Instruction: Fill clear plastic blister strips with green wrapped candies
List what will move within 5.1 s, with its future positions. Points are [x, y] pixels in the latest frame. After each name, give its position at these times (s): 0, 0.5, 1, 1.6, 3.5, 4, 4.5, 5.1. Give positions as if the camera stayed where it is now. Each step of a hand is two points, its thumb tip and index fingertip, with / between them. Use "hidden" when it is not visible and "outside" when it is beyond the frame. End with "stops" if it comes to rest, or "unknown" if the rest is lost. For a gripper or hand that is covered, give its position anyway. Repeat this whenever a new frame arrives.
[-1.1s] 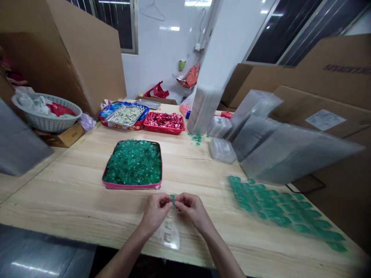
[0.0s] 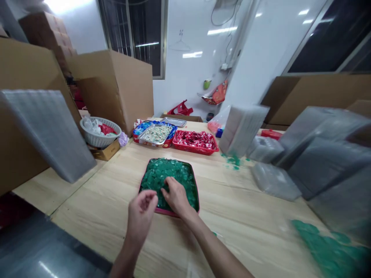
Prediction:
green wrapped candy: hidden [202, 236] [217, 251] [218, 252] hidden hidden [215, 252] [215, 252]
left hand: [158, 195]/[157, 194] [206, 235]/[205, 230] [225, 252]/[219, 252] [225, 260]/[218, 250] unknown
right hand: [164, 189]/[163, 187] [207, 241]/[204, 233] [224, 265]/[220, 248] [230, 261]/[222, 256] [238, 157]/[239, 159] [231, 156]/[232, 156] [229, 193]/[230, 195] outside

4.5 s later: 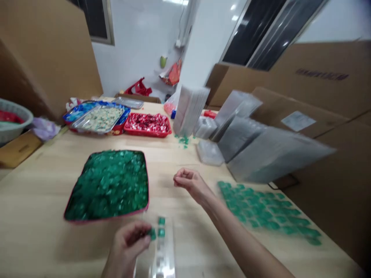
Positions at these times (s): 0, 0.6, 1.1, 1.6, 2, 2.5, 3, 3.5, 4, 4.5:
clear plastic blister strip: [160, 249] [160, 249] [162, 259] outside outside [159, 270] outside [161, 266] stops
green wrapped candy: hidden hidden hidden hidden [123, 259] [160, 272] [161, 274] stops
green wrapped candy: hidden hidden hidden hidden hidden hidden hidden [133, 224] outside outside
right hand: [173, 181]/[175, 182] outside [165, 251]/[162, 258] [113, 207]/[108, 202] [133, 248]/[131, 237] [166, 274]/[165, 277] [138, 218]/[134, 221] [135, 226]/[133, 222] outside/[164, 276] outside

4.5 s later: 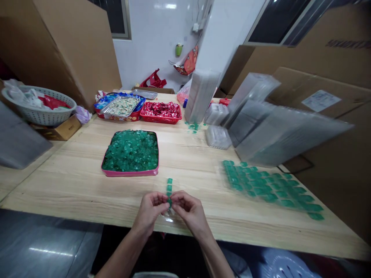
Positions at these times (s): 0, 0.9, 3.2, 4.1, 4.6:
clear plastic blister strip: [169, 200] [169, 201] [315, 197] hidden hidden
left hand: [172, 205]/[169, 200] [164, 214]/[169, 215] [197, 168]/[196, 161] unknown
right hand: [171, 204]/[172, 202] [172, 215]/[170, 217] [328, 192]/[326, 191] [152, 152]/[147, 151] [150, 153]/[145, 152]

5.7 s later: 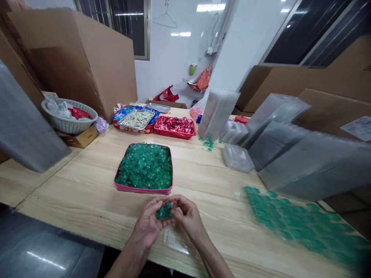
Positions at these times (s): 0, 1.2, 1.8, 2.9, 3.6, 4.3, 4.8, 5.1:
handful of green wrapped candies: [164, 211] [174, 210] [174, 213] [174, 225] [171, 227] [173, 210] [172, 214] [175, 218]
left hand: [164, 203]/[165, 199] [175, 194]/[176, 200] [175, 202]/[176, 200] [183, 217]/[176, 216] [183, 219]/[180, 216] [179, 212]/[180, 213] [165, 191]/[173, 194] [170, 196]/[177, 196]
right hand: [169, 210]/[168, 201] [184, 203]/[183, 206] [182, 214]/[175, 207] [187, 222]/[188, 224] [191, 220]/[191, 215] [183, 211]/[184, 217] [181, 211]/[181, 215] [178, 214]/[177, 214]

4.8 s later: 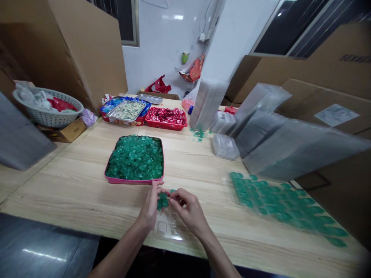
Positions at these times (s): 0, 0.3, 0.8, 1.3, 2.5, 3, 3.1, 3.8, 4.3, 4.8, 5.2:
clear plastic blister strip: [169, 219] [169, 219] [169, 219] [169, 219] [176, 207] [171, 216] [171, 216] [174, 208] [174, 210] [186, 197] [190, 194]
handful of green wrapped candies: [162, 202] [166, 204] [165, 204] hidden [163, 206] [167, 206] [167, 206] hidden hidden [167, 208] [173, 205]
left hand: [155, 181]/[164, 183] [160, 185]/[168, 185] [169, 202]/[172, 194] [176, 212]/[175, 207] [158, 181]/[168, 188] [166, 190]/[172, 193] [171, 193]/[174, 198] [178, 211]/[178, 214] [175, 203]/[174, 211] [155, 183]/[170, 191] [165, 188]/[175, 190]
right hand: [171, 198]/[171, 202] [169, 201]/[167, 201] [172, 200]/[174, 201] [176, 207]/[178, 208] [183, 203]/[179, 206] [173, 204]/[174, 208] [174, 203]/[175, 207] [185, 214]/[181, 215] [181, 216]/[173, 213] [186, 202]/[182, 199] [176, 209]/[174, 209]

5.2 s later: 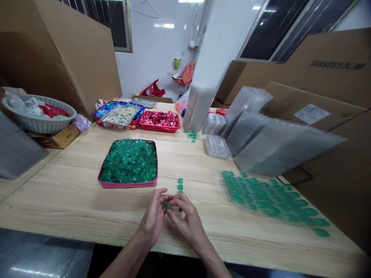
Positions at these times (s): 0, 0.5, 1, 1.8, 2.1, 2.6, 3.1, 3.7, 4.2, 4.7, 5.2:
handful of green wrapped candies: [166, 205] [180, 201] [181, 205] [182, 212] [181, 213] [180, 211] hidden hidden hidden hidden hidden
left hand: [157, 189]/[168, 190] [182, 197]/[178, 196] [180, 208]/[181, 211] [178, 213]/[184, 212] [177, 213]/[185, 213] [177, 216]/[184, 210] [176, 206]/[180, 208] [172, 207]/[178, 205] [173, 210]/[178, 208] [175, 209]/[179, 208] [170, 205]/[177, 205]
right hand: [169, 209]/[167, 210] [179, 203]/[184, 200] [184, 210]/[185, 214] [185, 216]/[184, 216] [184, 217]/[183, 214] [181, 217]/[184, 215] [183, 208]/[181, 209] [183, 208]/[180, 207] [183, 207]/[183, 206] [185, 204]/[183, 206] [182, 208]/[173, 208]

